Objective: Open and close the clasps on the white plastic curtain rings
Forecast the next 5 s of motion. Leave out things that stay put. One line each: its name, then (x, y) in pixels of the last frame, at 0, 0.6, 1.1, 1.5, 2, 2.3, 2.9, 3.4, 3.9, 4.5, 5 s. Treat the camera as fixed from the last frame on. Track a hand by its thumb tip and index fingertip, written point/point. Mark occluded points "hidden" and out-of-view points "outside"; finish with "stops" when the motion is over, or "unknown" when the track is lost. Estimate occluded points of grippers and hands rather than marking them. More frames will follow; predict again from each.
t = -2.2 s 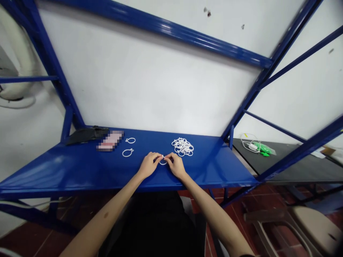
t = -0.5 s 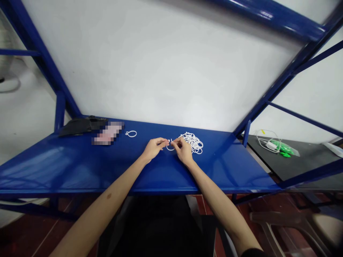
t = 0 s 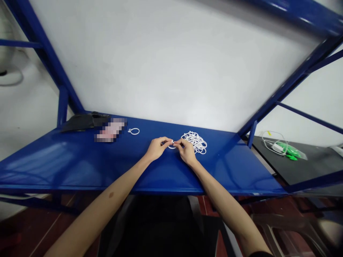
white plastic curtain ring: (172, 145) (184, 139) hidden hidden hidden hidden hidden hidden hidden hidden hidden
white plastic curtain ring: (135, 131) (141, 133) (145, 134) (150, 135) (174, 139) (171, 141) (170, 146) (185, 135) hidden hidden hidden
left hand: (171, 142)/(172, 143) (147, 131)/(146, 126) (145, 136)/(146, 135) (151, 136)/(149, 137) (173, 144)/(174, 144) (169, 138)/(168, 141) (167, 142)/(167, 144) (167, 138)/(168, 137) (160, 136)/(159, 134) stops
right hand: (175, 143)/(174, 146) (186, 136)/(185, 136) (193, 137)/(192, 138) (187, 137)/(185, 137) (175, 140)/(176, 136) (174, 142)/(173, 138) (173, 145)/(171, 147) (186, 133)/(184, 133) (199, 135)/(198, 136) (193, 134)/(193, 134) (194, 134)/(194, 134)

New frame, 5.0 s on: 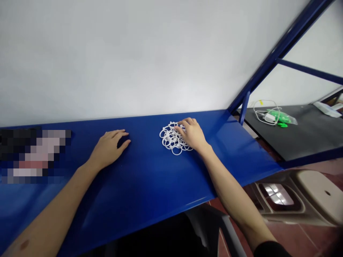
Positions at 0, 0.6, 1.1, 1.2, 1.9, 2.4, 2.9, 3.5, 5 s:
bunch of white curtain rings: hidden hidden hidden hidden (161, 135) (142, 145) (142, 144) (113, 136) (109, 136)
left hand: (129, 141)/(128, 135) (130, 140)/(130, 135) (130, 140)/(129, 134) (129, 141)/(129, 134) (130, 141)/(130, 135) (147, 153)/(149, 150) (142, 150)/(141, 156) (112, 139)/(115, 141) (147, 161)/(145, 158)
right hand: (175, 127)/(176, 125) (177, 127)/(178, 128) (166, 150)/(167, 143) (168, 148)/(168, 145) (163, 137)/(164, 137) (151, 149)/(150, 152) (145, 149)/(148, 151) (184, 136)/(181, 131) (151, 158)/(151, 158)

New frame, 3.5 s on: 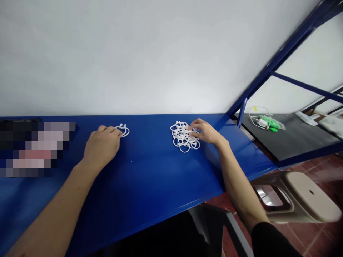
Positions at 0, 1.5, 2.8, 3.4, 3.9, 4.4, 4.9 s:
bunch of white curtain rings: (123, 131) (109, 135) stops
bunch of white curtain rings: hidden (157, 151) (143, 134) (119, 130) (109, 130) (107, 126) (105, 130)
left hand: (121, 134)/(122, 137) (155, 158)/(153, 154) (143, 140)/(142, 141) (122, 136)/(122, 136) (114, 134)/(113, 136) (126, 133)/(123, 132) (156, 149)/(155, 151)
right hand: (190, 135)/(187, 130) (161, 154)/(160, 155) (164, 143)/(160, 134) (189, 127)/(188, 124) (185, 144)/(184, 144) (186, 152)/(185, 154) (184, 136)/(182, 137)

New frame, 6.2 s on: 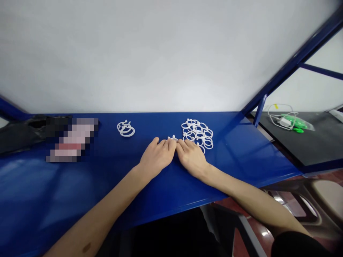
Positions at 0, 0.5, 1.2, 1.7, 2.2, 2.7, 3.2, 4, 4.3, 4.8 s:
bunch of white curtain rings: (173, 140) (163, 132) (134, 128) (135, 127) (135, 127) (135, 127) (135, 127) (135, 127) (135, 127) hidden
bunch of white curtain rings: hidden hidden (185, 139) (183, 138) (183, 138) (180, 138) (172, 144) (175, 140) (172, 140) (139, 121)
left hand: (170, 144)/(170, 149) (159, 137)/(164, 136) (158, 139)/(159, 134) (168, 147)/(169, 144) (168, 147)/(169, 144) (168, 148)/(169, 145) (173, 149)/(172, 153) (174, 149)/(170, 154) (174, 145)/(171, 148) (141, 129)/(143, 127)
right hand: (176, 147)/(176, 150) (177, 144)/(172, 137) (185, 143)/(183, 142) (198, 153)/(201, 150) (192, 139)/(191, 140) (182, 144)/(181, 144) (175, 154)/(174, 153) (178, 148)/(178, 151) (176, 146)/(178, 149) (197, 129)/(193, 121)

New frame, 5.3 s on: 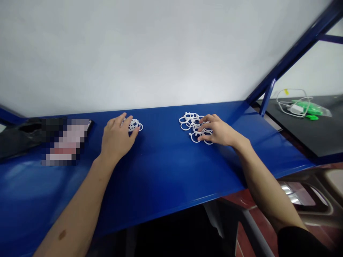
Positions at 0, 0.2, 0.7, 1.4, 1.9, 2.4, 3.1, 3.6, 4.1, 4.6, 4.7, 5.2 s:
bunch of white curtain rings: (134, 125) (129, 124) (128, 127) (116, 127) (123, 129) stops
bunch of white curtain rings: hidden (193, 140) (191, 138) (180, 141) (172, 141) (163, 134) (170, 142) (175, 145) (174, 145) (172, 143) (173, 143) (171, 139)
white plastic curtain ring: hidden hidden hidden (182, 135) (179, 138) (179, 138) (179, 138) (176, 147) hidden hidden hidden hidden
left hand: (137, 127)/(133, 117) (137, 131)/(131, 118) (133, 127)/(133, 123) (145, 130)/(144, 124) (176, 152)/(175, 148) (164, 142)/(167, 139) (166, 146)/(168, 149) (175, 153)/(175, 151) (171, 151)/(171, 154) (172, 149)/(168, 155) (174, 148)/(169, 155) (171, 146)/(168, 152)
right hand: (198, 139)/(198, 133) (195, 137)/(195, 136) (194, 142)/(194, 143) (183, 149)/(180, 148) (175, 152)/(177, 152) (183, 142)/(176, 134) (182, 139)/(175, 142) (182, 139)/(178, 135) (175, 152)/(176, 152) (176, 151)/(176, 151) (176, 150)/(176, 151) (174, 148)/(175, 148)

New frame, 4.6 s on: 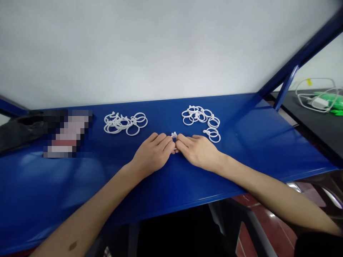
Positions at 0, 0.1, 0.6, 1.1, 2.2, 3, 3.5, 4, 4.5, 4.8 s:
bunch of white curtain rings: (174, 138) (175, 139) (173, 134) (134, 110) stops
bunch of white curtain rings: (213, 135) (213, 135) (213, 135) (213, 135) (172, 133) (174, 135) (170, 136) stops
white plastic curtain ring: (213, 122) (213, 122) (213, 122) (213, 122) (213, 122) (213, 122) (214, 123) (212, 123) (179, 131) (173, 134)
left hand: (174, 146)/(170, 152) (176, 145)/(170, 151) (173, 142)/(170, 148) (133, 120)/(136, 118) (168, 141)/(170, 138) (171, 141)/(170, 139) (170, 141)/(169, 143) (169, 142)/(170, 144) (172, 143)/(171, 140) (171, 142)/(168, 132)
right hand: (178, 148)/(178, 148) (177, 147)/(179, 147) (176, 144)/(178, 145) (207, 123)/(206, 120) (175, 141)/(170, 135) (178, 140)/(177, 139) (214, 126)/(213, 120) (211, 127)/(212, 128) (184, 137)/(181, 137) (175, 142)/(175, 141)

